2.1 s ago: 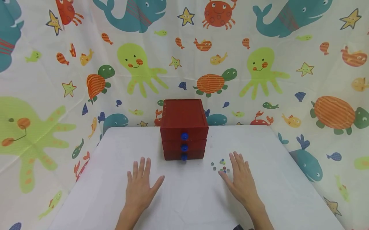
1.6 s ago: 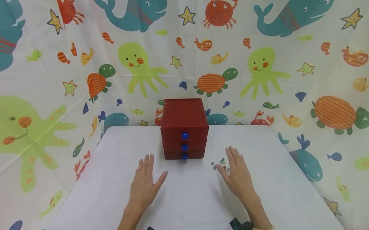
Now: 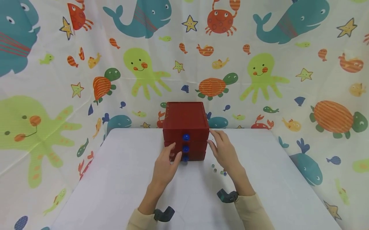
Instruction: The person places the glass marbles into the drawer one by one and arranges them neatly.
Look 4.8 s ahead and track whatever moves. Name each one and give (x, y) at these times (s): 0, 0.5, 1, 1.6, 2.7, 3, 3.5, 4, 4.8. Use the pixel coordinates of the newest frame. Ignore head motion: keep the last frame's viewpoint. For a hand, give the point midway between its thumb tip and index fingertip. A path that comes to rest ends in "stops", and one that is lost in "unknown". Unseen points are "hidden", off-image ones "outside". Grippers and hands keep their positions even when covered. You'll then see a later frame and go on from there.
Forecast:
red drawer with blue knob: (186, 135) (186, 135) (186, 135) (186, 135) (186, 134) (186, 135) (187, 138) (187, 139) (187, 142)
left hand: (175, 149) (178, 143) (181, 141) (183, 139) (185, 137) (185, 139) (185, 142) (186, 144) (186, 149)
right hand: (206, 136) (204, 131) (204, 129) stops

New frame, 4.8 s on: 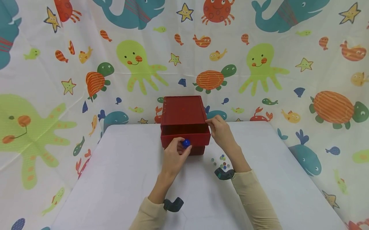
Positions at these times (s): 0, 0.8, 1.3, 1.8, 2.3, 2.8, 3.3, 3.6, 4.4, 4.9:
left hand: (185, 145) (185, 148) (185, 149) (178, 147) (165, 132) (159, 123) stops

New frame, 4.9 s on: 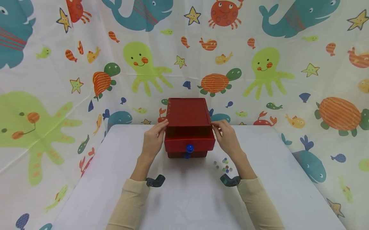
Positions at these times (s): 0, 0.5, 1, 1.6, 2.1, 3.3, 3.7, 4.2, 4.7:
right hand: (209, 126) (216, 130) (224, 138) (228, 146) (229, 158) (229, 168) (229, 170) stops

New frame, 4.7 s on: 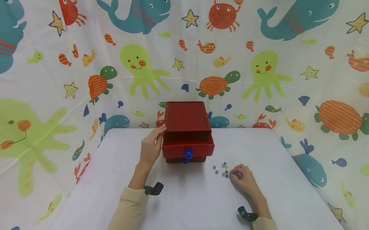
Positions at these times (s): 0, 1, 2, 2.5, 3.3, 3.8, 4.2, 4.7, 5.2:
whitish glass marble: (231, 174) (232, 170) (232, 158) (227, 150) (213, 139) (204, 135) (198, 134) (193, 133) hidden
right hand: (228, 176) (229, 171) (228, 159) (224, 151) (209, 140) (201, 136) (195, 135) (190, 135) (188, 136)

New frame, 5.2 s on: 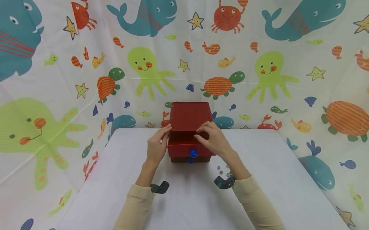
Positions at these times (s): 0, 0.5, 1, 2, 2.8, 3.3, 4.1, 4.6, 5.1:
right hand: (193, 135) (195, 134) (203, 132) (221, 133) (222, 145) (221, 152) (227, 161) (229, 169) (230, 173)

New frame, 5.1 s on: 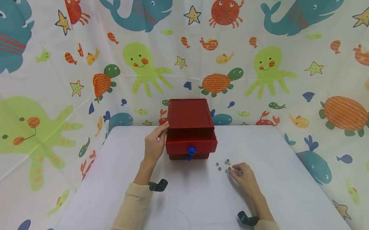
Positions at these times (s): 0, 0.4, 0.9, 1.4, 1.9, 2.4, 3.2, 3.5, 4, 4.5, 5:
blue glass marble: (230, 172) (230, 171) (230, 172) (230, 172) (230, 172) (230, 168) (231, 159) (231, 156) (231, 151) (228, 147) (222, 143)
right hand: (228, 170) (228, 173) (228, 173) (228, 174) (229, 174) (229, 170) (228, 161) (229, 158) (227, 153) (224, 149) (219, 145)

